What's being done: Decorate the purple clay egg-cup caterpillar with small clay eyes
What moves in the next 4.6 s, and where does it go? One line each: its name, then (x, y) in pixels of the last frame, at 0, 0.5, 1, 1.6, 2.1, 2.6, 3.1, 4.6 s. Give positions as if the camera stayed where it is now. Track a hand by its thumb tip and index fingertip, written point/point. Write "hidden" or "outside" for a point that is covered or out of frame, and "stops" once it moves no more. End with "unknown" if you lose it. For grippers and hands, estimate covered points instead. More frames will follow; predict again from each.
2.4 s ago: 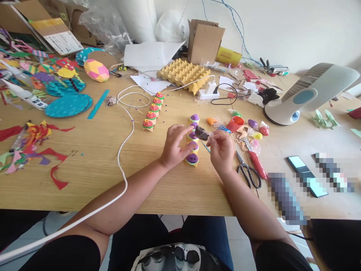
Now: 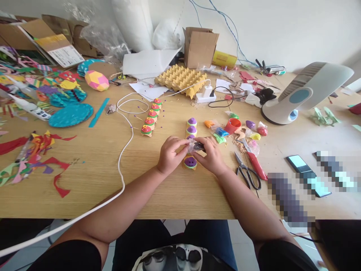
small plastic bag of black clay: (196, 146) (197, 148) (196, 150) (192, 149) (194, 152) (201, 144) (205, 143) (202, 148)
tiny piece of black clay: hidden hidden hidden hidden hidden hidden (186, 134) (191, 147)
left hand: (189, 145)/(191, 142) (189, 146)/(191, 144) (188, 145)/(190, 145) (187, 144)/(188, 144) (192, 149)/(194, 148) (186, 142)/(187, 143) (189, 145)/(186, 133) (192, 150)/(185, 138)
right hand: (191, 152)/(193, 140) (195, 154)/(194, 143) (195, 155)/(193, 147) (194, 152)/(190, 144) (196, 151)/(196, 139) (197, 147)/(199, 137) (196, 146)/(200, 139) (196, 147)/(197, 148)

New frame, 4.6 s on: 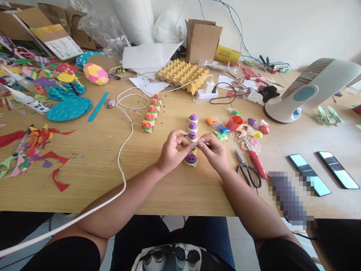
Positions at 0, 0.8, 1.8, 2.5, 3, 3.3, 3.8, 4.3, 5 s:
small plastic bag of black clay: (204, 145) (206, 146) (204, 148) (221, 129) (231, 134) (237, 137) stops
tiny piece of black clay: (192, 144) (194, 144) (194, 146) (182, 133) (187, 137) (192, 137) (193, 138) hidden hidden
left hand: (193, 146)/(186, 135) (192, 146)/(187, 135) (193, 147)/(186, 133) (183, 136)/(181, 133) (187, 139)/(186, 137) (181, 139)/(193, 137) (184, 140)/(196, 138) (185, 137)/(189, 134) (184, 137)/(188, 133)
right hand: (197, 143)/(198, 145) (198, 143)/(194, 147) (198, 144)/(198, 147) (229, 128)/(227, 130) (215, 134)/(212, 127) (194, 141)/(193, 134) (197, 141)/(194, 139) (205, 135)/(203, 144) (207, 135)/(205, 139)

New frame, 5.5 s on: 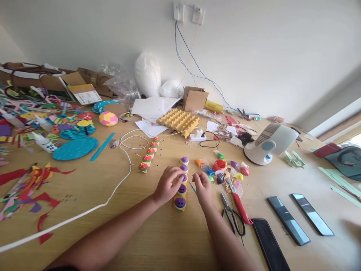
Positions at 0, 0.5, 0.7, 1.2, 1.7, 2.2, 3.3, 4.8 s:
right hand: (196, 173)/(194, 178) (189, 169)/(188, 178) (186, 171)/(185, 180) (186, 171)/(182, 174) stops

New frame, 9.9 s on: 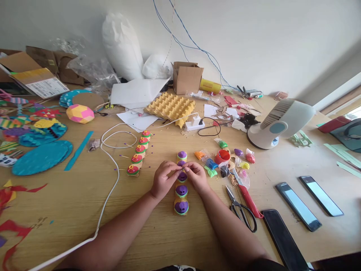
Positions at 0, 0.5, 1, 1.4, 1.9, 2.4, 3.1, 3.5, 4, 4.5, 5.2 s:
right hand: (184, 168)/(183, 168) (184, 168)/(184, 170) (186, 164)/(183, 165) (187, 163)/(183, 166) (182, 168)/(181, 177) (182, 170)/(179, 169) (186, 164)/(184, 164) (189, 162)/(185, 165) (186, 163)/(183, 164) (187, 163)/(183, 169) (185, 164)/(183, 168)

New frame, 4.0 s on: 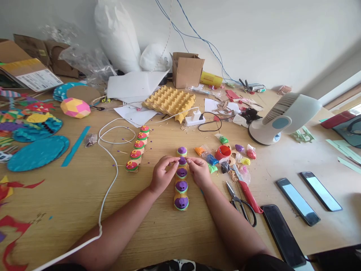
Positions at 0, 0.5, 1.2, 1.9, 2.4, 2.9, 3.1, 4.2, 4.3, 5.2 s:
right hand: (187, 159)/(184, 160) (187, 159)/(184, 165) (186, 159)/(183, 164) (183, 162)/(180, 169) (188, 159)/(182, 167) (182, 164)/(180, 165) stops

